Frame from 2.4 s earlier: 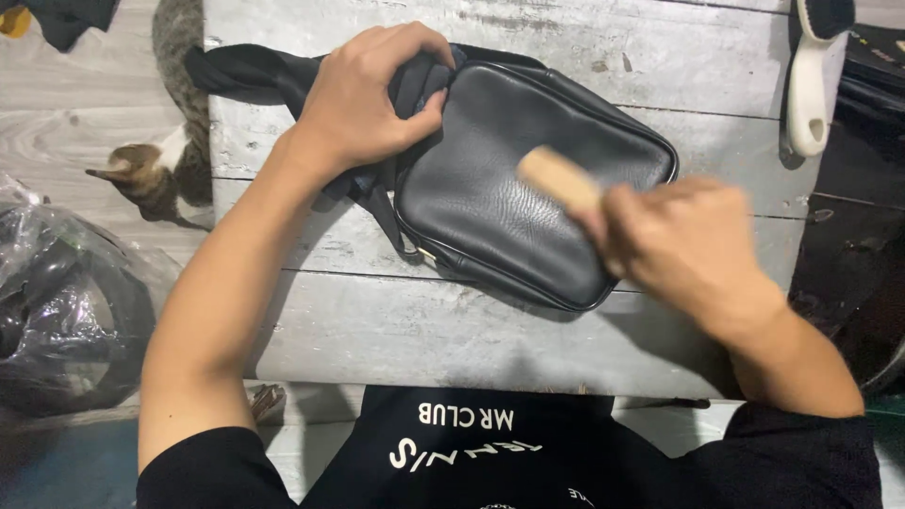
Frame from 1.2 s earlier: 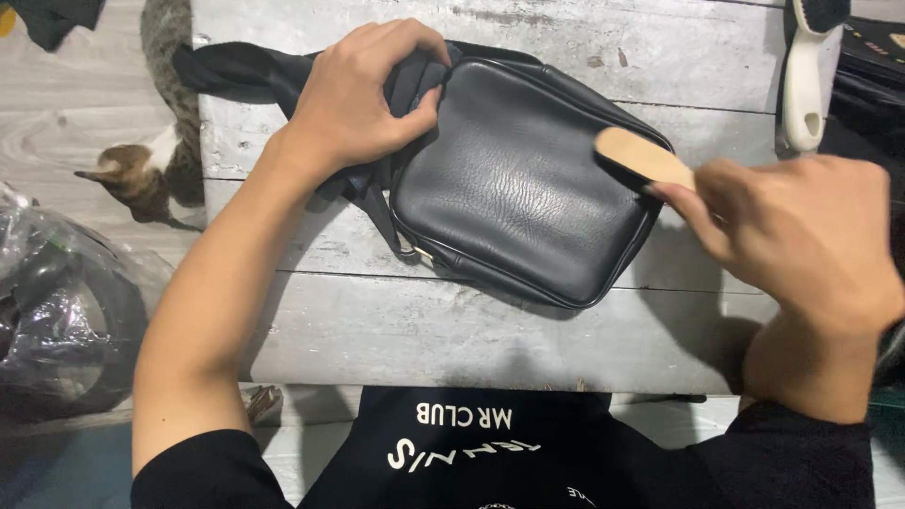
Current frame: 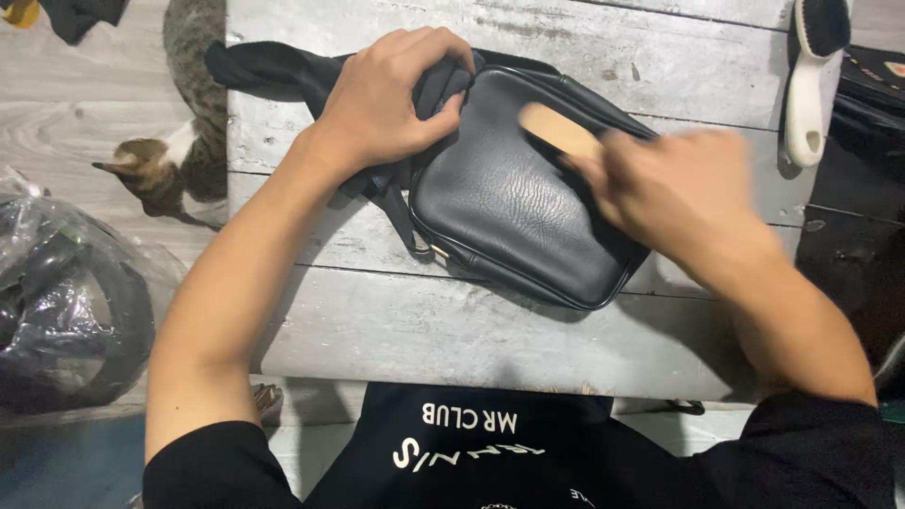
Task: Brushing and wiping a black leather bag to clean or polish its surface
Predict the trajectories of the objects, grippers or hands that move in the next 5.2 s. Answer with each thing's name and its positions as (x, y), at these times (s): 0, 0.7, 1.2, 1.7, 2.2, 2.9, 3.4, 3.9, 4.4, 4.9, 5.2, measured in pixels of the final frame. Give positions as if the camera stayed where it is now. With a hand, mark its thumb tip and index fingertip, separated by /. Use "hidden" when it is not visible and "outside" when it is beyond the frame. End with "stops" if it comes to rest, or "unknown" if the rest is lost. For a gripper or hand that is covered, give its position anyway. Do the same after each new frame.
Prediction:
wooden brush: (583, 146) (604, 186) (640, 169) (531, 106) (635, 173) (611, 180) (518, 146) (508, 168) (594, 179) (659, 188) (633, 198)
right hand: (575, 163)/(633, 181) (608, 197)/(664, 214) (629, 186)/(691, 209) (524, 125)/(583, 141) (630, 192)/(691, 218) (600, 201)/(663, 219) (510, 167)/(570, 163) (507, 180)/(565, 180) (591, 207)/(649, 227) (654, 214)/(711, 232) (631, 221)/(692, 240)

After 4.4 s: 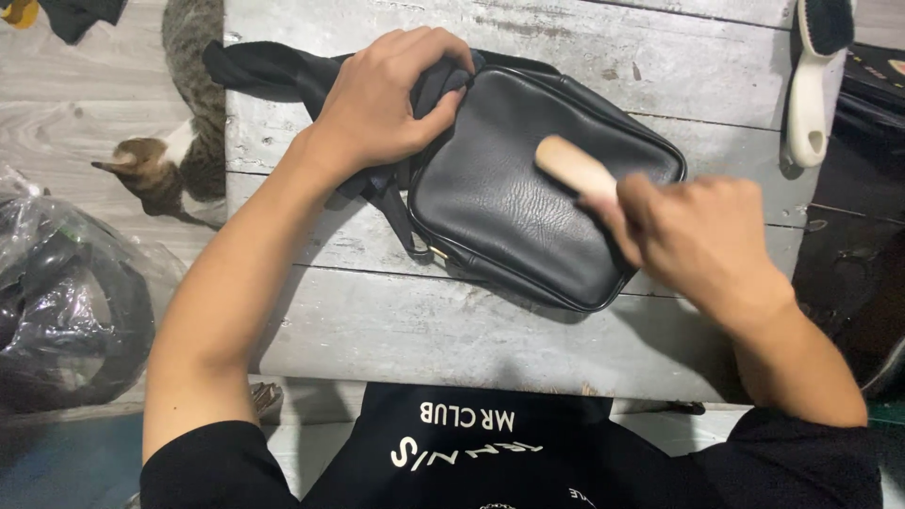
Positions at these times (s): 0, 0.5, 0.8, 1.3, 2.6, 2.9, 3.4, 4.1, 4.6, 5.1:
wooden brush: (594, 181) (660, 190) (633, 199) (545, 185) (621, 242) (610, 222) (500, 184) (614, 279) (487, 234) (636, 260)
right hand: (590, 209)/(649, 229) (654, 216)/(712, 234) (631, 223)/(692, 242) (540, 204)/(597, 218) (629, 256)/(688, 261) (609, 243)/(669, 259) (491, 205)/(551, 207) (616, 301)/(670, 294) (485, 251)/(539, 251) (641, 278)/(699, 287)

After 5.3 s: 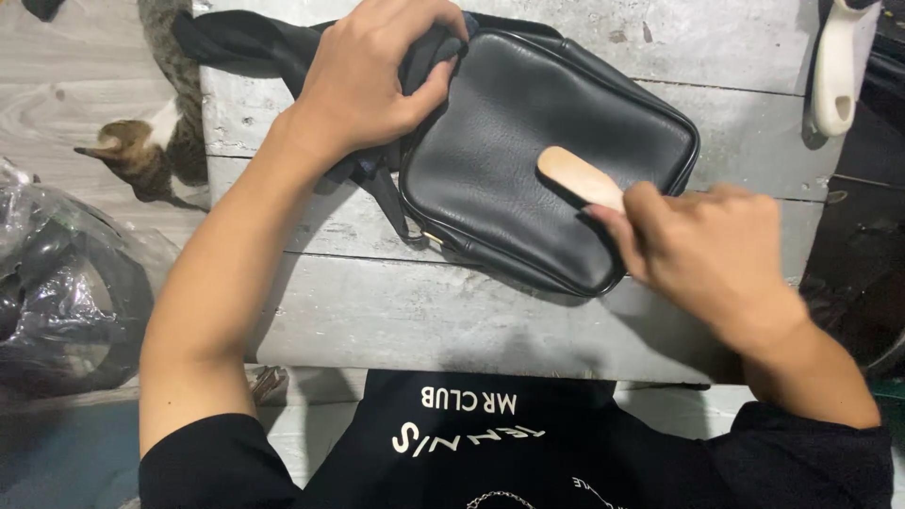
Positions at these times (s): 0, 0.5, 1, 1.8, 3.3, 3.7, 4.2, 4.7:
wooden brush: (601, 191) (579, 250) (633, 228) (599, 183) (539, 128) (550, 162) (563, 232) (634, 182)
right hand: (595, 218)/(658, 236) (587, 258)/(651, 269) (642, 239)/(695, 251) (602, 196)/(664, 214) (531, 154)/(588, 171) (558, 185)/(608, 199) (578, 238)/(634, 242) (636, 198)/(707, 205)

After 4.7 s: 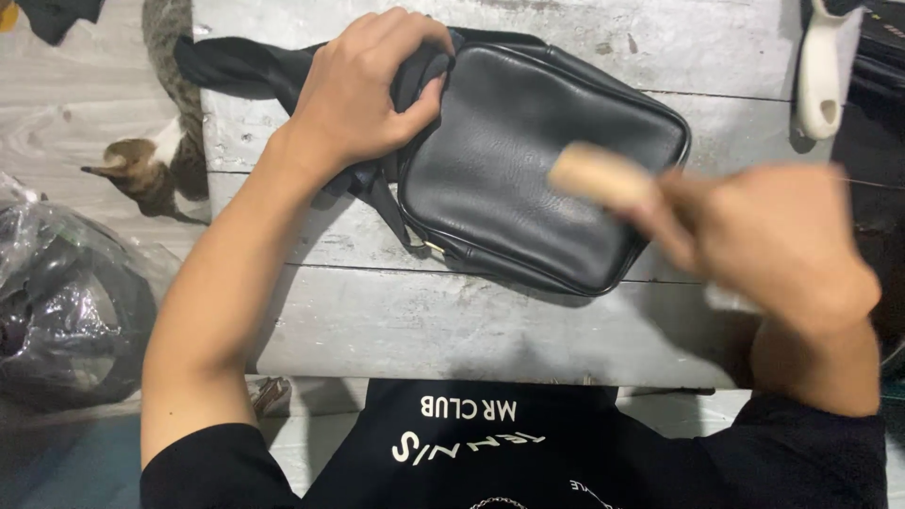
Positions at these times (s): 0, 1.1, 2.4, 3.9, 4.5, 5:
wooden brush: (626, 188) (613, 268) (477, 226) (577, 118) (555, 218) (575, 259)
right hand: (629, 204)/(698, 209) (629, 275)/(676, 263) (483, 223)/(539, 220) (563, 148)/(622, 156) (571, 229)/(621, 237) (591, 270)/(644, 268)

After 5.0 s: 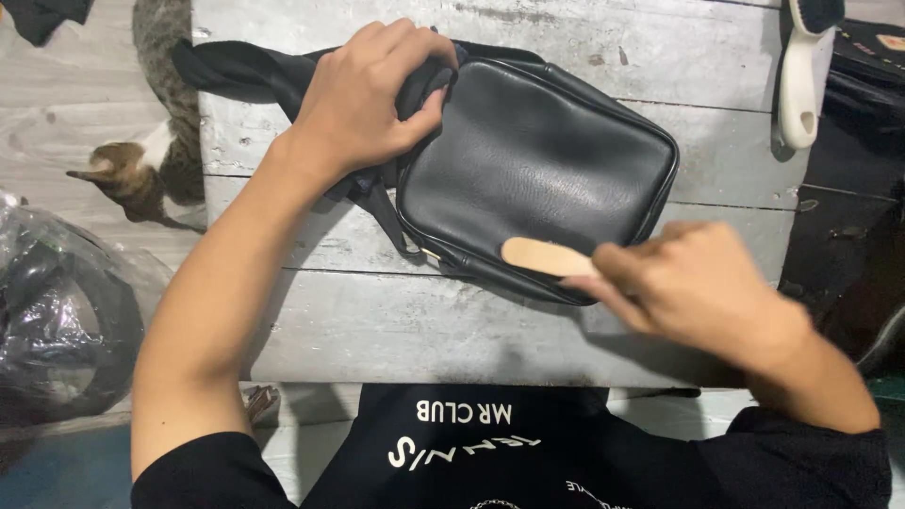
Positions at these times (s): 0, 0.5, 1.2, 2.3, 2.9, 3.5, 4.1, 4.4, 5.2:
wooden brush: (571, 263) (633, 215) (604, 278) (522, 144) (488, 179) (495, 177) (520, 237) (539, 264) (591, 266)
right hand: (587, 274)/(637, 272) (645, 230)/(693, 231) (618, 287)/(673, 294) (522, 171)/(567, 181) (490, 192)/(540, 191) (494, 204)/(553, 201) (512, 253)/(572, 246) (541, 285)/(588, 275) (589, 284)/(645, 289)

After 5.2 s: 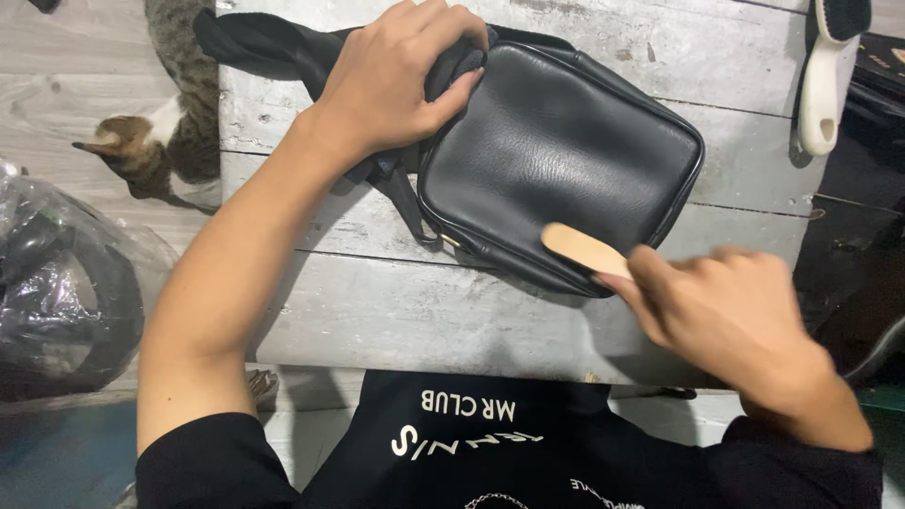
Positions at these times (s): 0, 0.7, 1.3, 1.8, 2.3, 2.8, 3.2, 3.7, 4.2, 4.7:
black leather bag: (557, 165) (559, 167) (510, 115) (512, 121) (507, 121) stops
wooden brush: (607, 260) (639, 168) (619, 134) (575, 176) (616, 123) (638, 104) (638, 103) (631, 104) stops
dark cloth: (448, 66) (447, 66) (416, 42) (445, 59) (478, 158) (550, 230) (478, 185) (473, 209) (516, 198) (445, 144)
left hand: (473, 73)/(474, 47) (471, 72)/(475, 47) (446, 40)/(458, 20) (457, 66)/(448, 12) (534, 133)/(534, 126) (583, 187)/(580, 194) (580, 213)/(582, 217) (528, 199)/(542, 206) (576, 176)/(571, 189) (508, 101)/(531, 96)
right hand: (604, 279)/(660, 286) (623, 199)/(677, 221) (626, 156)/(638, 118) (592, 198)/(584, 165) (620, 153)/(640, 99) (641, 136)/(661, 87) (640, 135)/(660, 87) (637, 136)/(651, 83) (627, 138)/(647, 84) (629, 133)/(645, 82)

